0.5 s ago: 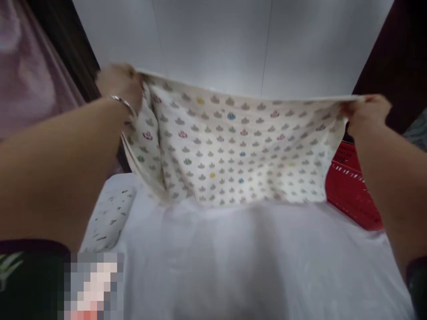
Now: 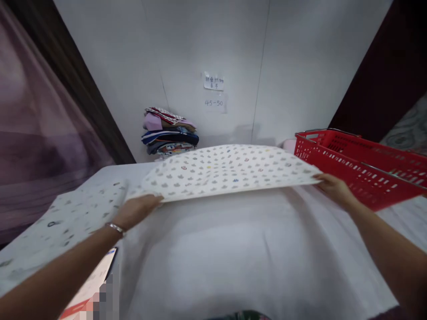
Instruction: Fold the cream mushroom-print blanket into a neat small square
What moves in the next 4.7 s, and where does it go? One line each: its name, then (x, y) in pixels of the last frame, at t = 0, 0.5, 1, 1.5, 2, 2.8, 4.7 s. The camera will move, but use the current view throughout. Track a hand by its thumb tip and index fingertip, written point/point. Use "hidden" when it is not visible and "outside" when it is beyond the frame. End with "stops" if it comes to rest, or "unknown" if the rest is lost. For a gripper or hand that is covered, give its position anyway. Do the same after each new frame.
cream mushroom-print blanket: (227, 173) (222, 196) (222, 199) (225, 199) (225, 197) (210, 196) (213, 200)
left hand: (155, 203)/(161, 199) (160, 239)/(169, 236) (173, 251)/(174, 244) (216, 237)/(215, 235) (234, 234)/(233, 237) (229, 235)/(236, 236) unknown
right hand: (316, 182)/(316, 180) (333, 219)/(328, 216) (333, 228)/(321, 218) (271, 228)/(265, 228) (272, 227)/(267, 229) (270, 230)/(267, 231) (324, 198)/(323, 200)

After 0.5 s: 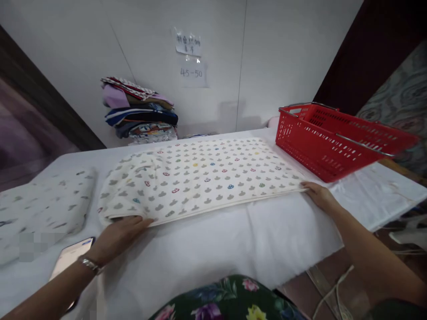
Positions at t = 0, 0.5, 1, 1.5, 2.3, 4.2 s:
cream mushroom-print blanket: (204, 176) (204, 179) (206, 179) (207, 177) (191, 177) (197, 182)
left hand: (139, 224)/(150, 220) (154, 233)/(155, 226) (198, 215)/(197, 214) (217, 210)/(216, 213) (212, 212)/(220, 211) unknown
right hand: (305, 188)/(302, 186) (304, 195)/(296, 188) (251, 201)/(246, 201) (252, 200)/(248, 202) (250, 203)/(248, 204) (300, 171)/(299, 172)

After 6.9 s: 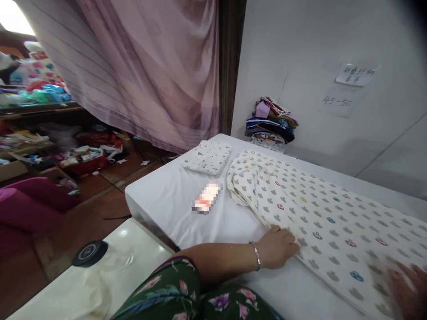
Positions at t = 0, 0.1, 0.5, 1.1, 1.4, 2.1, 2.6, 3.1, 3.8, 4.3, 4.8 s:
cream mushroom-print blanket: (324, 218) (322, 217) (312, 214) (292, 194) (294, 191) (302, 193) (297, 193) (294, 194) (293, 193) (293, 191) (298, 190)
smartphone with lit screen: (207, 197) (207, 197) (207, 197) (207, 197) (207, 197) (207, 197) (211, 195) (210, 194) (210, 191) (181, 184) (174, 174)
left hand: (290, 253)/(292, 250) (287, 249)/(288, 246) (255, 227)/(261, 227) (243, 209)/(245, 208) (236, 198)/(235, 199) (235, 192)/(234, 196) (215, 201)/(207, 186) (212, 201)/(204, 187) (208, 202)/(203, 185) (180, 193)/(175, 178) (226, 177)/(231, 184)

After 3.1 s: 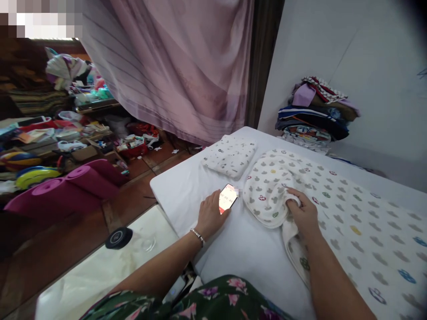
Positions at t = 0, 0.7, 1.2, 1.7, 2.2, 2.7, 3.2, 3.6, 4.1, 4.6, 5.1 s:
cream mushroom-print blanket: (344, 227) (342, 226) (342, 223) (354, 225) (362, 239) (340, 225) (322, 220) (324, 214) (323, 219) (328, 228) (299, 217)
smartphone with lit screen: (226, 200) (225, 199) (196, 187) (188, 180) stops
left hand: (227, 209)/(221, 191) (223, 210)/(219, 189) (195, 194)/(192, 177) (246, 185)/(251, 193) (250, 159)/(258, 164) (250, 165)/(253, 155) (255, 195)/(264, 191) (257, 204)/(262, 197) (253, 200)/(267, 187) (234, 197)/(247, 193) (215, 183)/(218, 179)
right hand: (289, 199)/(287, 192) (289, 199)/(287, 192) (288, 200)/(286, 192) (287, 195)/(284, 187) (282, 192)/(278, 181) (233, 212)/(229, 198) (268, 168)/(266, 170) (249, 164)/(252, 158) (292, 158)/(291, 157) (301, 169)/(302, 168) (306, 149)/(306, 146)

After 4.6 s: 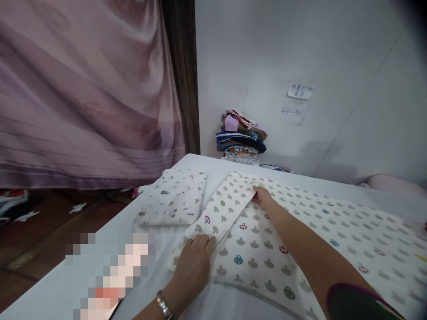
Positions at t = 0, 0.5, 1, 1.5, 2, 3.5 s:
cream mushroom-print blanket: (294, 238) (273, 242) (264, 240) (261, 235) (259, 231) (340, 259)
left hand: (202, 257)/(216, 240) (170, 251)/(172, 242) (165, 252)/(167, 244) (169, 249)/(172, 253) (140, 251)/(142, 248) outside
right hand: (252, 187)/(253, 186) (251, 169)/(251, 167) (242, 156)/(240, 154) (242, 159)/(242, 156) (237, 151)/(237, 146) (379, 199)/(371, 191)

